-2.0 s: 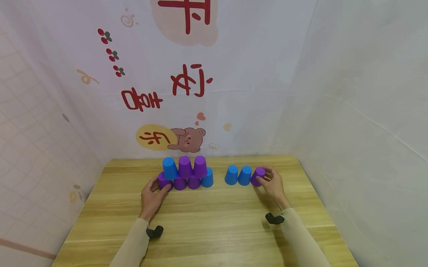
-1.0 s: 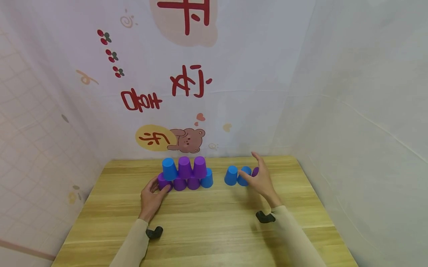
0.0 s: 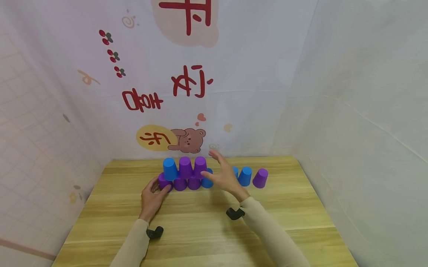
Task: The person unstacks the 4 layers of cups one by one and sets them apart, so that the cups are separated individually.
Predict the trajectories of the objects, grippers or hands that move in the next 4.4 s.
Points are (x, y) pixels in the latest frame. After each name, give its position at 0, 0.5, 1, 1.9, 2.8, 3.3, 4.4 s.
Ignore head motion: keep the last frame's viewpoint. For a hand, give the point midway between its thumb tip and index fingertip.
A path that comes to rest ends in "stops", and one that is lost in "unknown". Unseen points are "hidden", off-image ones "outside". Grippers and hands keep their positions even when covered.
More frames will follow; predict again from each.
purple plastic cup: (201, 167) (201, 167) (201, 166) (207, 166) (248, 162) (271, 160) (278, 174)
right hand: (205, 162) (199, 164) (199, 163) (206, 163) (251, 158) (275, 156) (282, 169)

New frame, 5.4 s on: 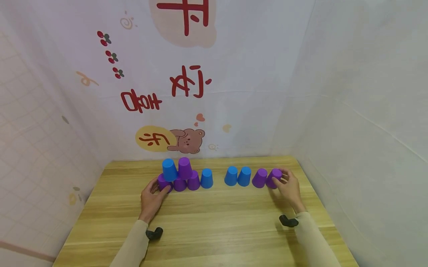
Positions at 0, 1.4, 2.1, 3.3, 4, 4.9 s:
right hand: (277, 175) (278, 169) (243, 158) (185, 164) (183, 163) (189, 164)

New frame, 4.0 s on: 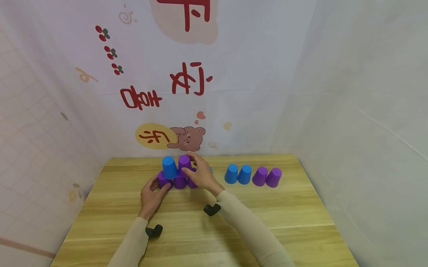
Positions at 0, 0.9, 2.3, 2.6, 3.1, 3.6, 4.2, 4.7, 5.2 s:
purple plastic cup: (185, 165) (190, 166) (229, 187) (233, 188) stops
right hand: (183, 161) (189, 163) (230, 185) (235, 186) (235, 186) (234, 185) (236, 184) (233, 174) (213, 164)

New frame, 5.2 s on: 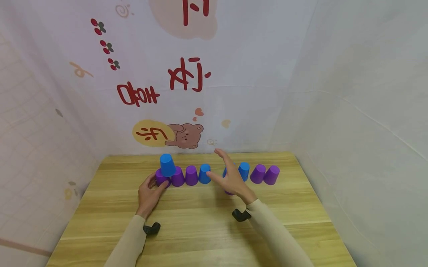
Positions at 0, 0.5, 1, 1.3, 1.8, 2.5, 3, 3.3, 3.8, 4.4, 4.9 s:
blue plastic cup: (167, 165) (167, 165) (167, 165) (167, 165) (167, 165) (169, 164) (184, 162) (196, 161) (222, 162) (249, 168) (251, 177)
right hand: (211, 161) (188, 159) (173, 160) (168, 160) (164, 159) (166, 159) (184, 157) (196, 157) (224, 159) (251, 167) (253, 175)

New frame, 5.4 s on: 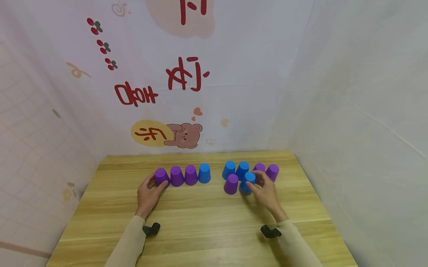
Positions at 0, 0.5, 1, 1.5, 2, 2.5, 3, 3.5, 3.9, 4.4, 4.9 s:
right hand: (250, 179) (248, 180) (249, 181) (249, 182) (249, 177) (244, 170) (223, 165) (205, 166) stops

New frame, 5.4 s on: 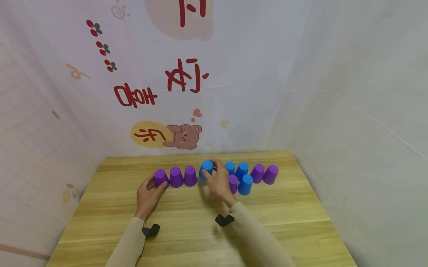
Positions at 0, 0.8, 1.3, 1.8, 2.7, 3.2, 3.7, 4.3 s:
blue plastic cup: (206, 170) (232, 165) (252, 168) (272, 173) (263, 184) (261, 187) stops
right hand: (206, 165) (233, 162) (256, 166) (276, 170) (266, 180) (263, 183) (261, 182) (264, 177)

